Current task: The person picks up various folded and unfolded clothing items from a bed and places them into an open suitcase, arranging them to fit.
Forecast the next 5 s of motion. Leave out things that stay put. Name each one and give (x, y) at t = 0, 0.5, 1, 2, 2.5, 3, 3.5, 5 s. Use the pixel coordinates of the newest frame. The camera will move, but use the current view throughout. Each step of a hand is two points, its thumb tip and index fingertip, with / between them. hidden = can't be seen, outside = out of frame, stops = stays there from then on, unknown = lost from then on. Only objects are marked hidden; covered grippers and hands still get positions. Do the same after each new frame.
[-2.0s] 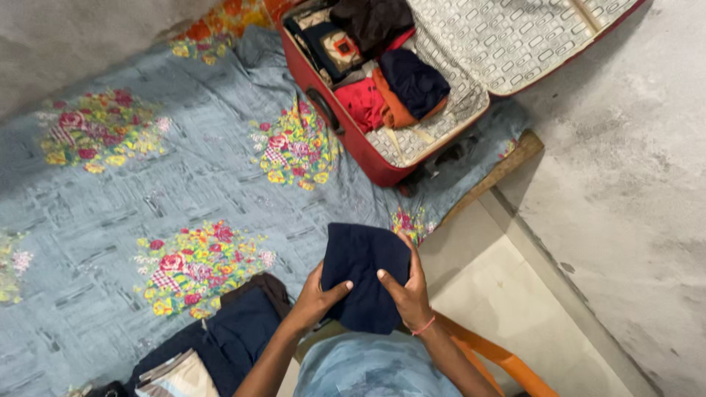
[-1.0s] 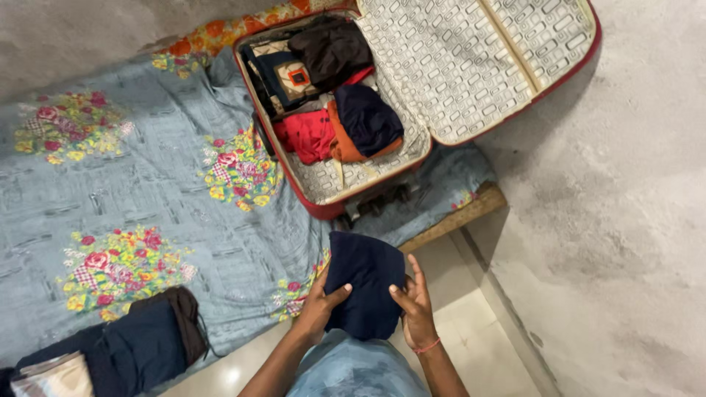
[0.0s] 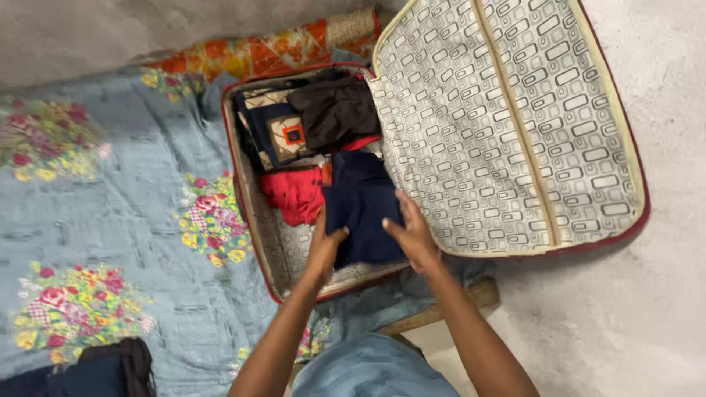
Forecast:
dark navy folded garment: (363, 223) (375, 177) stops
left hand: (348, 230)/(333, 198) (368, 244)/(362, 226) (346, 311)/(347, 282) outside outside outside outside outside
right hand: (385, 223)/(398, 190) (406, 245)/(409, 218) (359, 315)/(353, 282) outside outside outside outside outside

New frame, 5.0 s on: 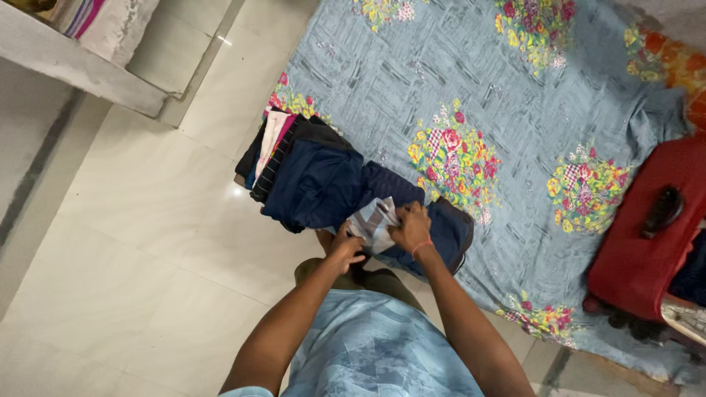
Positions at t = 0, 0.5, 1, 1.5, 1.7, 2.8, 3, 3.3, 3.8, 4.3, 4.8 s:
white, blue and taupe patterned cloth: (374, 225) (435, 263) (551, 351) outside outside outside outside (699, 294) outside stops
left hand: (364, 243)/(348, 222) (406, 258)/(403, 246) (535, 343)/(526, 314) outside/(623, 389) outside outside outside (681, 290)/(677, 269) (700, 278)/(703, 254) outside outside
right hand: (390, 230)/(396, 218) (457, 275)/(457, 264) (571, 377)/(570, 358) outside outside outside outside (697, 303)/outside (692, 296)/(701, 286) outside outside

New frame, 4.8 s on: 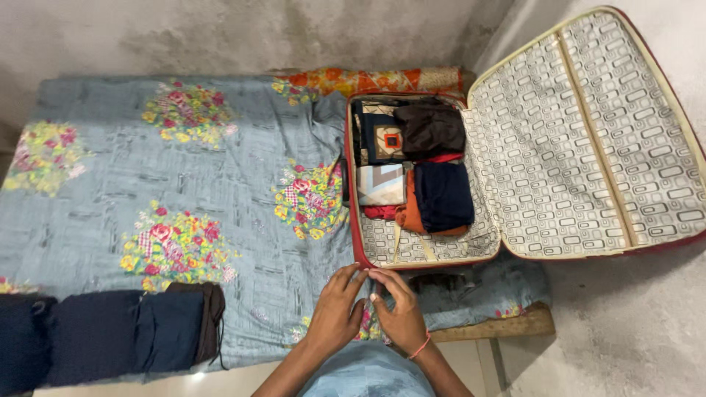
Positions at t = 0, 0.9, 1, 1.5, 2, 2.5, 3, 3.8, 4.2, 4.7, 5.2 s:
blue folded garment: (170, 329) (170, 329) (170, 329) (170, 329) (170, 329) (170, 329) (181, 329) (134, 343) (115, 355) (150, 353) (206, 386)
left hand: (361, 303)/(364, 270) outside outside outside outside (101, 392)/(97, 370) (124, 357)/(127, 334) (95, 360)/(97, 318) (52, 367)/(100, 336) (77, 364)/(111, 337) outside/(178, 371)
right hand: (374, 296)/(370, 273) outside outside outside outside (165, 336)/(158, 323) (191, 327)/(198, 297) (93, 354)/(110, 320) (70, 349)/(98, 316) (113, 394)/(151, 353) outside

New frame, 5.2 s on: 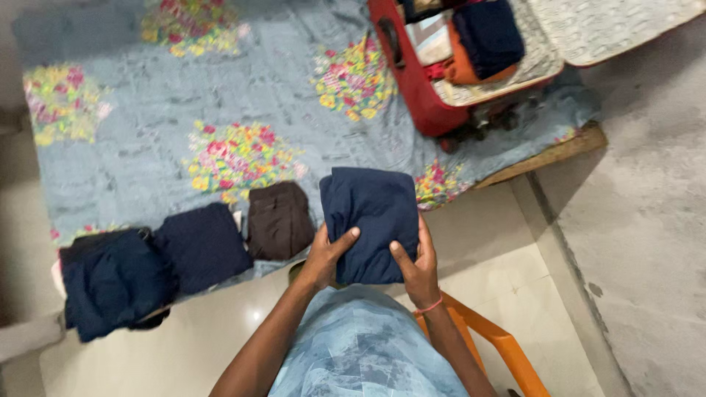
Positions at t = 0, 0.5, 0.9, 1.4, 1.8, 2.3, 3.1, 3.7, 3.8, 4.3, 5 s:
blue folded garment: (371, 224) (443, 200) (500, 152) (484, 126) (477, 81) (476, 62) (474, 53) stops
left hand: (356, 228)/(353, 209) (453, 190)/(446, 177) (524, 125)/(514, 107) (515, 85)/(499, 80) (504, 44)/(479, 41) (505, 33)/(477, 22) (527, 73)/(516, 51) (482, 182)/(462, 159) (472, 194)/(450, 173) (394, 229)/(363, 218) (309, 251)/(275, 247)
right hand: (391, 239)/(408, 206) (488, 205)/(503, 184) (551, 144)/(567, 128) (539, 100)/(550, 82) (521, 53)/(531, 37) (527, 42)/(535, 13) (545, 80)/(544, 72) (488, 179)/(476, 162) (477, 190)/(463, 174) (399, 222)/(374, 214) (300, 246)/(277, 242)

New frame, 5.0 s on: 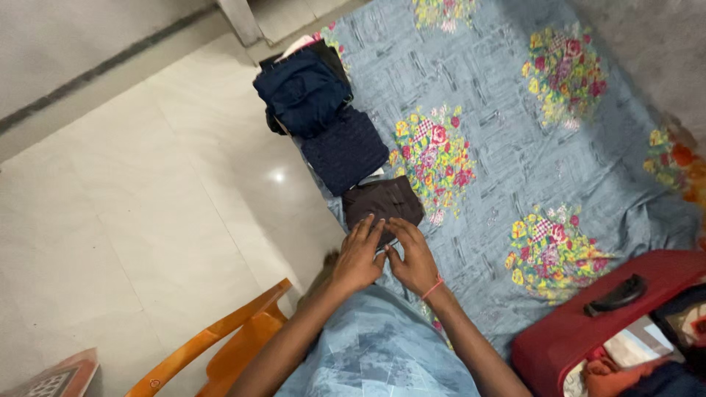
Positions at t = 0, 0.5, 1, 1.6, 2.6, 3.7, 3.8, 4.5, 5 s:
dark brown folded shorts: (383, 206) (383, 206) (373, 200) (366, 208) (389, 234) (398, 375) (416, 395) outside outside
left hand: (382, 255)/(380, 220) (353, 222)/(357, 193) (352, 212)/(340, 185) (353, 210)/(344, 199) (356, 210)/(361, 200) (383, 352)/(391, 331) (403, 370)/(408, 347) outside outside
right hand: (388, 248)/(388, 224) (366, 217)/(371, 195) (386, 184)/(407, 166) (380, 205)/(391, 198) (420, 232)/(428, 217) outside/(447, 395) outside outside outside

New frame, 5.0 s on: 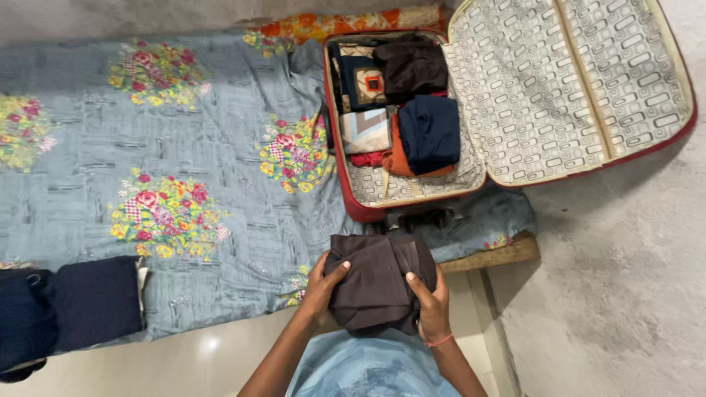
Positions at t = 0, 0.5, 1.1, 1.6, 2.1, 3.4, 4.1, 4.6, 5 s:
dark brown folded shorts: (379, 280) (417, 249) (459, 200) (427, 164) (369, 120) (376, 115) stops
left hand: (347, 264)/(345, 249) (384, 236)/(376, 227) (435, 204)/(415, 201) (408, 173)/(394, 172) (370, 139)/(356, 139) (441, 189)/(420, 164) (413, 254)/(380, 225) (325, 308)/(294, 280) (298, 285)/(258, 271)
right hand: (409, 275)/(413, 254) (442, 234)/(441, 218) (479, 181)/(473, 174) (447, 162)/(439, 145) (385, 109)/(373, 92) (441, 193)/(423, 171) (404, 253)/(386, 231) (325, 307)/(297, 291) (300, 283)/(266, 277)

